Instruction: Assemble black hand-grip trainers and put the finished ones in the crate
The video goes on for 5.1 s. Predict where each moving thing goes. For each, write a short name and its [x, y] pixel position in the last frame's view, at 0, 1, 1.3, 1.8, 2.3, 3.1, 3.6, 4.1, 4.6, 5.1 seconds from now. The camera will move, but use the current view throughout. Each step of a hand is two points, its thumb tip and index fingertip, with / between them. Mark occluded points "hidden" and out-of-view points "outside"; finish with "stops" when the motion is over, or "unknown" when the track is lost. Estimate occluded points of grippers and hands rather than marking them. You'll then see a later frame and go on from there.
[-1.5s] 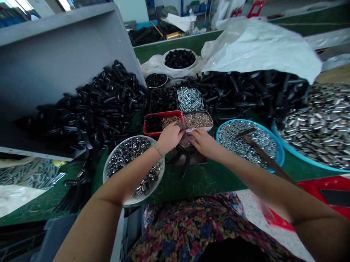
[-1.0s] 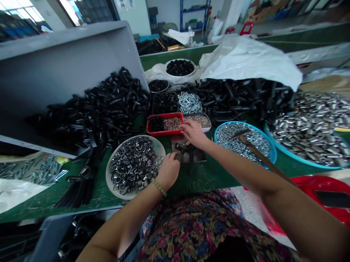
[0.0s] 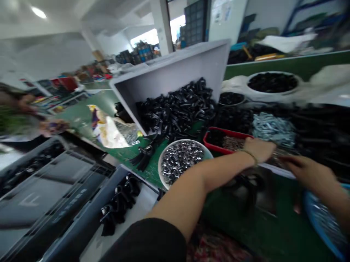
black hand-grip trainer: [246, 186] [250, 190] [251, 190] [252, 191] [257, 196] [256, 194] [255, 191] [254, 190] [254, 190] [254, 188]
wooden-handled hammer: outside outside outside outside outside outside outside [279, 184] [277, 185] [329, 205]
left hand: [238, 136]/[233, 137] [249, 178]/[247, 178] [250, 180]/[246, 178] [245, 183]/[245, 184] [249, 194]/[248, 191] [248, 194]/[245, 192] [248, 195]/[245, 190] [246, 194]/[242, 193] [247, 194]/[245, 190] [274, 151]/[270, 152]

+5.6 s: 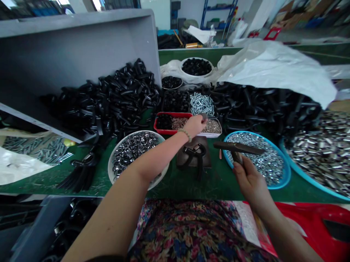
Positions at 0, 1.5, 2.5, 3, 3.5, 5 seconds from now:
black hand-grip trainer: [196, 156] [197, 157] [197, 156] [202, 155] [213, 156] [79, 169]
wooden-handled hammer: [238, 159] [223, 160] [271, 171] stops
left hand: [205, 124]/[205, 124] [189, 168]/[191, 155] [171, 120]/[171, 120] [174, 121]/[174, 122] [185, 128]/[185, 125] [68, 169]/[67, 170]
right hand: [235, 163]/[233, 155] [218, 165]/[214, 153] [227, 159]/[232, 158] [207, 158]/[213, 157] [222, 158]/[223, 162] [201, 106]/[205, 112]

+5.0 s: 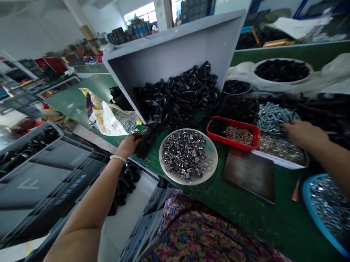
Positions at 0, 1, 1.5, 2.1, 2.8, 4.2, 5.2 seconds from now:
silver screw: hidden [301, 125] [297, 165] [250, 194] [239, 183] [267, 207] outside
small black adjustment knob: hidden hidden hidden [246, 187] [235, 189] [269, 219] outside
left hand: [140, 139]/[139, 140] [236, 105]/[237, 106] [269, 137]/[269, 135] [257, 201]/[256, 183] [238, 192]/[240, 186] [239, 184]/[234, 180] outside
right hand: [278, 121]/[282, 129] [301, 125]/[299, 125] [297, 171]/[300, 167] [251, 196]/[245, 190] [249, 195]/[247, 191] [271, 225]/[260, 213] outside

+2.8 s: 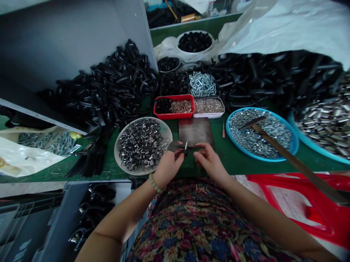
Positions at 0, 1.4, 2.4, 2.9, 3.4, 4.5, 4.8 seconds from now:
silver screw: [186, 146] [208, 152] [279, 150] [239, 144] [207, 145] [206, 139] [206, 139]
small black adjustment knob: [185, 152] [210, 159] [289, 153] [245, 153] [213, 151] [215, 144] [213, 144]
left hand: [186, 154]/[187, 148] [184, 147]/[182, 146] [256, 137]/[254, 139] [229, 133]/[228, 130] [206, 140]/[203, 136] [199, 127]/[204, 119] [197, 122]/[209, 130]
right hand: [193, 151]/[194, 149] [212, 163]/[205, 159] [293, 155]/[291, 151] [249, 153]/[244, 148] [215, 153]/[209, 148] [216, 144]/[213, 141] [214, 145]/[211, 142]

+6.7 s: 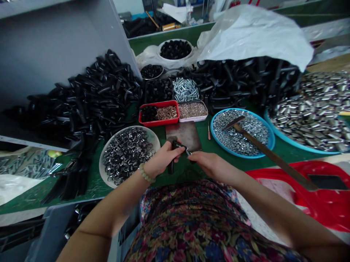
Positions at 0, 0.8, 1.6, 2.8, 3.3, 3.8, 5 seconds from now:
wooden-handled hammer: [258, 144] [258, 144] [258, 144] [258, 144] [258, 144] [258, 144] [241, 135]
small black adjustment knob: [192, 159] [197, 164] [193, 162] hidden hidden hidden hidden
black plastic grip handle with screw slot: [173, 155] [182, 159] [181, 156] [181, 140] stops
left hand: [188, 148]/[183, 144] [194, 167]/[187, 153] [190, 159]/[184, 145] [182, 147]/[185, 134] [183, 148]/[182, 134] [184, 147]/[181, 134] [185, 142]/[186, 134]
right hand: [198, 164]/[188, 161] [199, 165]/[194, 160] [194, 162]/[188, 151] [167, 112]/[167, 112] [186, 129]/[184, 130] [183, 135]/[184, 136] [229, 131]/[230, 124]

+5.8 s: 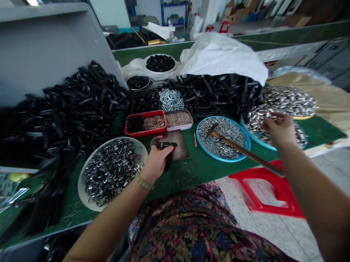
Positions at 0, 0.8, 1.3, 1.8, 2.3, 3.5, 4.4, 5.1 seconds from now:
black plastic grip handle with screw slot: [168, 153] [160, 155] [160, 156] [164, 155] [156, 144] [162, 171] [171, 183] [162, 151]
curved black plastic grip handle: hidden hidden hidden hidden [219, 95] [193, 175] [192, 192] [171, 147]
small shiny metal spring: [268, 122] [174, 153] [176, 146] [175, 150] [163, 142] [164, 154] [171, 163] [173, 150]
left hand: [173, 146]/[162, 136] [172, 156]/[159, 140] [170, 155]/[160, 137] [173, 154]/[170, 142] [167, 147]/[163, 147] [169, 158]/[168, 160] [176, 166]/[173, 172] [166, 157]/[167, 158]
right hand: [260, 118]/[251, 121] [174, 150]/[174, 146] [174, 140]/[178, 145] [170, 140]/[178, 148] [215, 105]/[213, 102] [184, 146]/[186, 157] [173, 158]/[178, 171] [156, 121]/[157, 123]

